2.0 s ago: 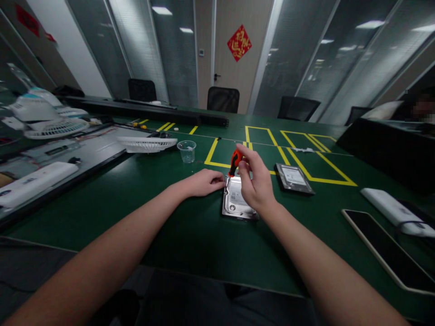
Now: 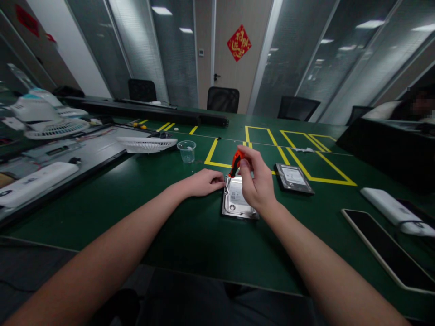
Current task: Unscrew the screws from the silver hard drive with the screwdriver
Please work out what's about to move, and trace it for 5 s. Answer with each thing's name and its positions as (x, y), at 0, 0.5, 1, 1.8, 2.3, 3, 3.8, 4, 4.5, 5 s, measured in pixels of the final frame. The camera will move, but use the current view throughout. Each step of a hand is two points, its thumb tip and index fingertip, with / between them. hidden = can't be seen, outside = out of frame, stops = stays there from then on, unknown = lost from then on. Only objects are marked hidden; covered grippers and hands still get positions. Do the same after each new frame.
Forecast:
right hand: (242, 164)/(237, 148) (237, 165)/(238, 149) (240, 164)/(235, 149) (237, 165)/(236, 150) (241, 164)/(235, 149) (234, 165)/(241, 156) (243, 163)/(237, 146) (242, 162)/(241, 148) (245, 163)/(234, 147) (239, 163)/(237, 148)

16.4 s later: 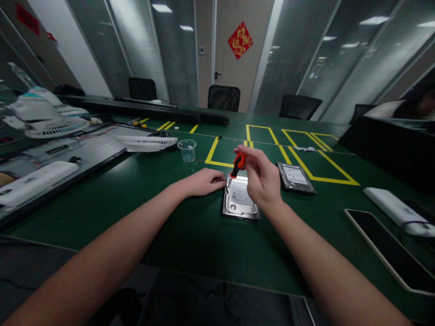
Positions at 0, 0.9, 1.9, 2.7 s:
right hand: (248, 161)/(238, 148) (237, 164)/(240, 151) (246, 160)/(238, 151) (245, 161)/(238, 149)

